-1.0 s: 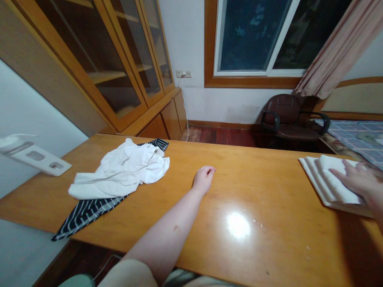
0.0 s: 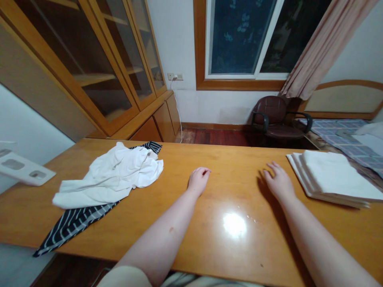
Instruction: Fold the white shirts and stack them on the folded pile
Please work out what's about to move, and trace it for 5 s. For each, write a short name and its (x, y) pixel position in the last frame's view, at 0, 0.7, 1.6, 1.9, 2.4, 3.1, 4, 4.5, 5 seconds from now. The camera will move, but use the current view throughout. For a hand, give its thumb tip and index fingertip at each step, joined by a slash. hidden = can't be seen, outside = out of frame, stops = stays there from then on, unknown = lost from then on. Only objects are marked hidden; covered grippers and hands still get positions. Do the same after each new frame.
white long-sleeved collared shirt: (115, 175) (115, 175) (115, 173) (117, 169) (145, 164) (197, 164) (209, 170) (212, 170) (211, 176)
left hand: (208, 172)/(210, 173) (173, 162)/(170, 156) (126, 168)/(125, 167) (107, 177)/(109, 171) (126, 173)/(129, 170) (206, 173)/(209, 169) (188, 164)/(190, 161) (174, 159)/(174, 160) (179, 163)/(179, 161)
right hand: (266, 170)/(268, 164) (224, 182)/(223, 172) (225, 183)/(224, 172) (224, 182)/(224, 172) (224, 182)/(224, 172) (222, 182)/(223, 166) (232, 177)/(227, 170) (239, 171)/(234, 167) (226, 182)/(227, 186)

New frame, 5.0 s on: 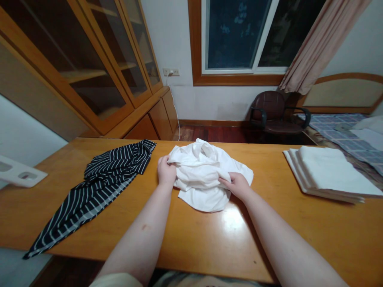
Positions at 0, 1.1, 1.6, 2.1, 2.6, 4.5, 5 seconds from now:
white long-sleeved collared shirt: (205, 174) (208, 185) (205, 180) (209, 183) (210, 183) (200, 164) (200, 168)
left hand: (173, 161)/(173, 159) (190, 163)/(195, 163) (162, 155)/(165, 152) (215, 196)/(215, 170) (210, 181)/(213, 182) unknown
right hand: (220, 179)/(222, 184) (228, 170)/(227, 174) (246, 162)/(243, 165) (229, 170)/(228, 169) (237, 166)/(235, 169) (275, 167)/(274, 166) (271, 161)/(277, 156)

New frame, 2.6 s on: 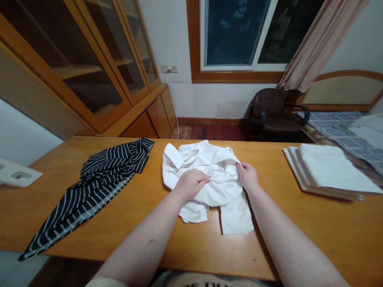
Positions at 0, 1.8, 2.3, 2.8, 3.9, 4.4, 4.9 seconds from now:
white long-sleeved collared shirt: (209, 182) (199, 163) (199, 167) (204, 171) (210, 166) stops
right hand: (237, 164)/(234, 167) (275, 165)/(273, 164) (271, 159)/(276, 155) (220, 179)/(216, 175) (240, 167)/(240, 174) stops

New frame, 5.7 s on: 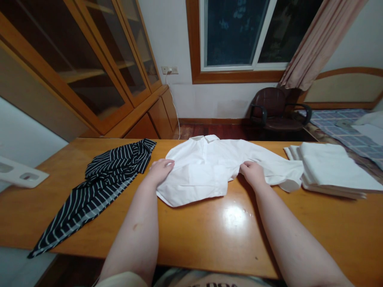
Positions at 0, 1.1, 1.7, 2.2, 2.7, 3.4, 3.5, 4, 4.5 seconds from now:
white long-sleeved collared shirt: (209, 167) (209, 169) (209, 168) (208, 168) (206, 168) (207, 165) (207, 165) (207, 160) (208, 159)
left hand: (173, 164)/(173, 160) (176, 169)/(180, 167) (160, 162)/(163, 158) (181, 169)/(172, 159) (168, 163)/(158, 159) (197, 176)/(197, 175) (196, 173)/(194, 175) (169, 155)/(169, 162) (166, 158)/(156, 151)
right hand: (242, 166)/(243, 172) (242, 166)/(243, 172) (242, 166)/(243, 172) (242, 166)/(243, 173) (242, 166)/(243, 173) (231, 173)/(225, 173) (233, 172)/(226, 173) (241, 163)/(235, 165) (248, 158)/(247, 160)

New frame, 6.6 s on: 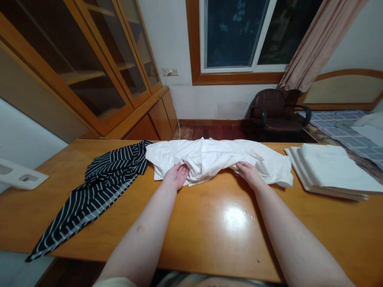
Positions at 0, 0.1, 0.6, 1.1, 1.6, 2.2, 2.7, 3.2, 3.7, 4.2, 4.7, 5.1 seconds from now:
white long-sleeved collared shirt: (209, 159) (210, 159) (210, 168) (210, 169) (211, 172) (207, 179) (208, 183) (209, 185) (210, 191) (212, 194) (213, 196) (214, 198)
left hand: (181, 163)/(183, 161) (180, 164)/(182, 160) (162, 159)/(161, 153) (185, 164)/(184, 156) (178, 160)/(177, 157) (169, 164)/(157, 158) (208, 194)/(208, 173) (212, 191)/(210, 172) (210, 194)/(207, 175) (216, 208)/(213, 183) (219, 209)/(216, 184) (199, 189)/(190, 174)
right hand: (236, 164)/(232, 163) (238, 163)/(234, 162) (259, 157)/(257, 159) (238, 163)/(238, 157) (251, 158)/(247, 160) (263, 158)/(258, 165) (245, 167)/(238, 172) (226, 182)/(222, 166) (232, 203)/(226, 175) (233, 181)/(229, 167) (219, 176)/(220, 165) (230, 182)/(231, 169)

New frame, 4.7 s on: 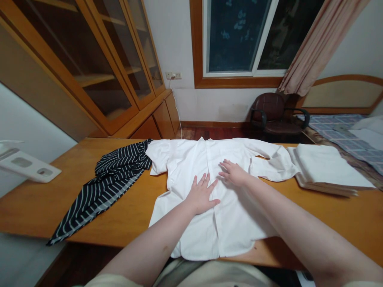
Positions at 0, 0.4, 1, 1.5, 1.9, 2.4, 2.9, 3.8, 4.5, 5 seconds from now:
white long-sleeved collared shirt: (214, 191) (215, 194) (216, 195) (217, 200) (218, 200) (218, 199) (217, 198) hidden (215, 202) (215, 201)
left hand: (220, 202)/(217, 179) (201, 184)/(193, 171) (190, 196)/(191, 183) (187, 216)/(190, 198) (188, 219)/(189, 202) (212, 171)/(208, 160) (212, 172)/(208, 161) unknown
right hand: (220, 173)/(221, 163) (230, 179)/(231, 167) (233, 182)/(234, 170) (237, 195)/(238, 181) (240, 203)/(241, 188) (240, 203)/(241, 189) (223, 170)/(226, 159) unknown

